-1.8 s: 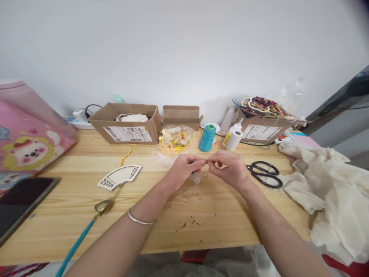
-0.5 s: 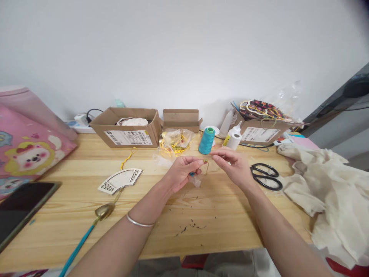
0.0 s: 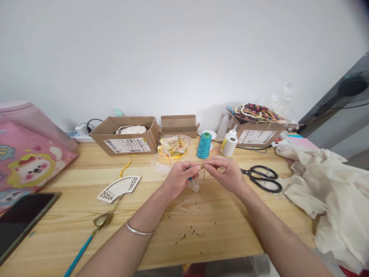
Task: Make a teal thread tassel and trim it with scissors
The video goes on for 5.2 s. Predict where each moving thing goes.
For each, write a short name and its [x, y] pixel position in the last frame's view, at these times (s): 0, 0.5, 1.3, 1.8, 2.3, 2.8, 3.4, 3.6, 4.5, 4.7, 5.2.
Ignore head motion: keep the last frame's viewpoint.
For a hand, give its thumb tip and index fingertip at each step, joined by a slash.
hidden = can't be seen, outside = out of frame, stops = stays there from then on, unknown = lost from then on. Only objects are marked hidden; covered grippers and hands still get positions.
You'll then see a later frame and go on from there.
teal thread tassel with gold cord: [191, 178] [193, 179] [192, 179] [193, 180] [192, 180] [192, 179] [191, 170] [192, 171] [191, 169] [193, 176] [195, 180]
right hand: [205, 166]/[201, 167] [209, 164]/[208, 169] [206, 165]/[205, 167] [206, 165]/[207, 169] [206, 164]/[208, 170] [205, 164]/[204, 166] [206, 168]/[204, 168] [206, 168]/[203, 168] [207, 166]/[206, 174] [205, 168]/[204, 174] [205, 163]/[202, 163]

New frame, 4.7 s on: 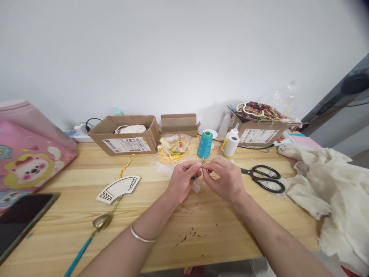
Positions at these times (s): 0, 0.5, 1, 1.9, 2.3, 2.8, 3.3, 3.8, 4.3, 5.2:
teal thread tassel with gold cord: [194, 176] [196, 181] [197, 182] [196, 181] [195, 181] [192, 167] [191, 174] [192, 170] [193, 168] [195, 171]
right hand: [206, 168]/[205, 174] [206, 163]/[203, 163] [210, 162]/[210, 167] [209, 163]/[210, 167] [209, 162]/[210, 167] [210, 161]/[210, 167] [207, 167]/[204, 167] [208, 165]/[205, 170] [206, 165]/[208, 171] [208, 166]/[209, 172]

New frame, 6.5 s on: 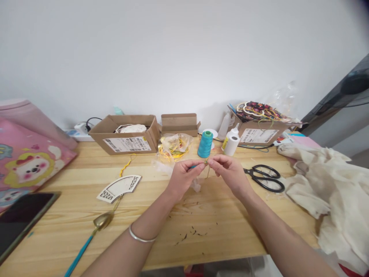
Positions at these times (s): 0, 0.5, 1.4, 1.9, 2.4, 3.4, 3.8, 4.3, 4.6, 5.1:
teal thread tassel with gold cord: [194, 167] [194, 168] [195, 170] [194, 168] [195, 174] [194, 180] stops
right hand: [208, 161]/[207, 164] [209, 160]/[209, 164] [213, 162]/[215, 165] [214, 155]/[207, 159] [208, 161]/[206, 162] [210, 159]/[210, 162] [211, 157]/[209, 160] [208, 160]/[206, 162] stops

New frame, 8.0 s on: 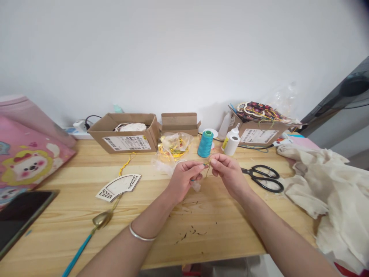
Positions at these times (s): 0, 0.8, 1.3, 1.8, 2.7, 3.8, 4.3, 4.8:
teal thread tassel with gold cord: [194, 178] [193, 177] [200, 170] [195, 179] [194, 177] [194, 174] [189, 170] [189, 170]
black scissors: [260, 175] [260, 175] [260, 175] [260, 175] [260, 175] [278, 176] [215, 185] [208, 185]
left hand: [205, 165]/[208, 166] [204, 165]/[205, 169] [202, 159]/[210, 165] [205, 163]/[208, 170] [202, 162]/[204, 167] [199, 161]/[202, 162] [191, 154]/[192, 154] [190, 154]/[191, 152]
right hand: [210, 160]/[210, 163] [212, 158]/[211, 162] [209, 160]/[209, 165] [208, 160]/[206, 162] [225, 154]/[221, 154] [270, 176]/[270, 157] [206, 183]/[208, 181] [200, 183]/[201, 186]

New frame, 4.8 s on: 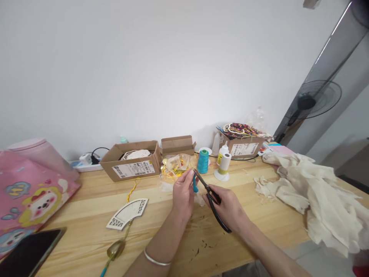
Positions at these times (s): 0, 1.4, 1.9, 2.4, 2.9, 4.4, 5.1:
teal thread tassel with gold cord: [195, 185] [197, 186] [198, 186] [205, 192] [214, 181] [197, 178] [199, 177]
black scissors: [212, 197] [206, 194] [211, 191] [224, 175] [238, 173] [227, 198] [228, 198]
left hand: [194, 171]/[195, 170] [194, 172]/[196, 172] [195, 172]/[197, 170] [211, 182]/[213, 185] [209, 179]/[212, 178] [202, 176]/[204, 171] [205, 179]/[204, 169]
right hand: [205, 196]/[207, 199] [206, 191]/[204, 190] [205, 189]/[205, 189] [212, 181]/[214, 169] [224, 174]/[229, 164] [226, 185]/[209, 196] [226, 186]/[209, 197]

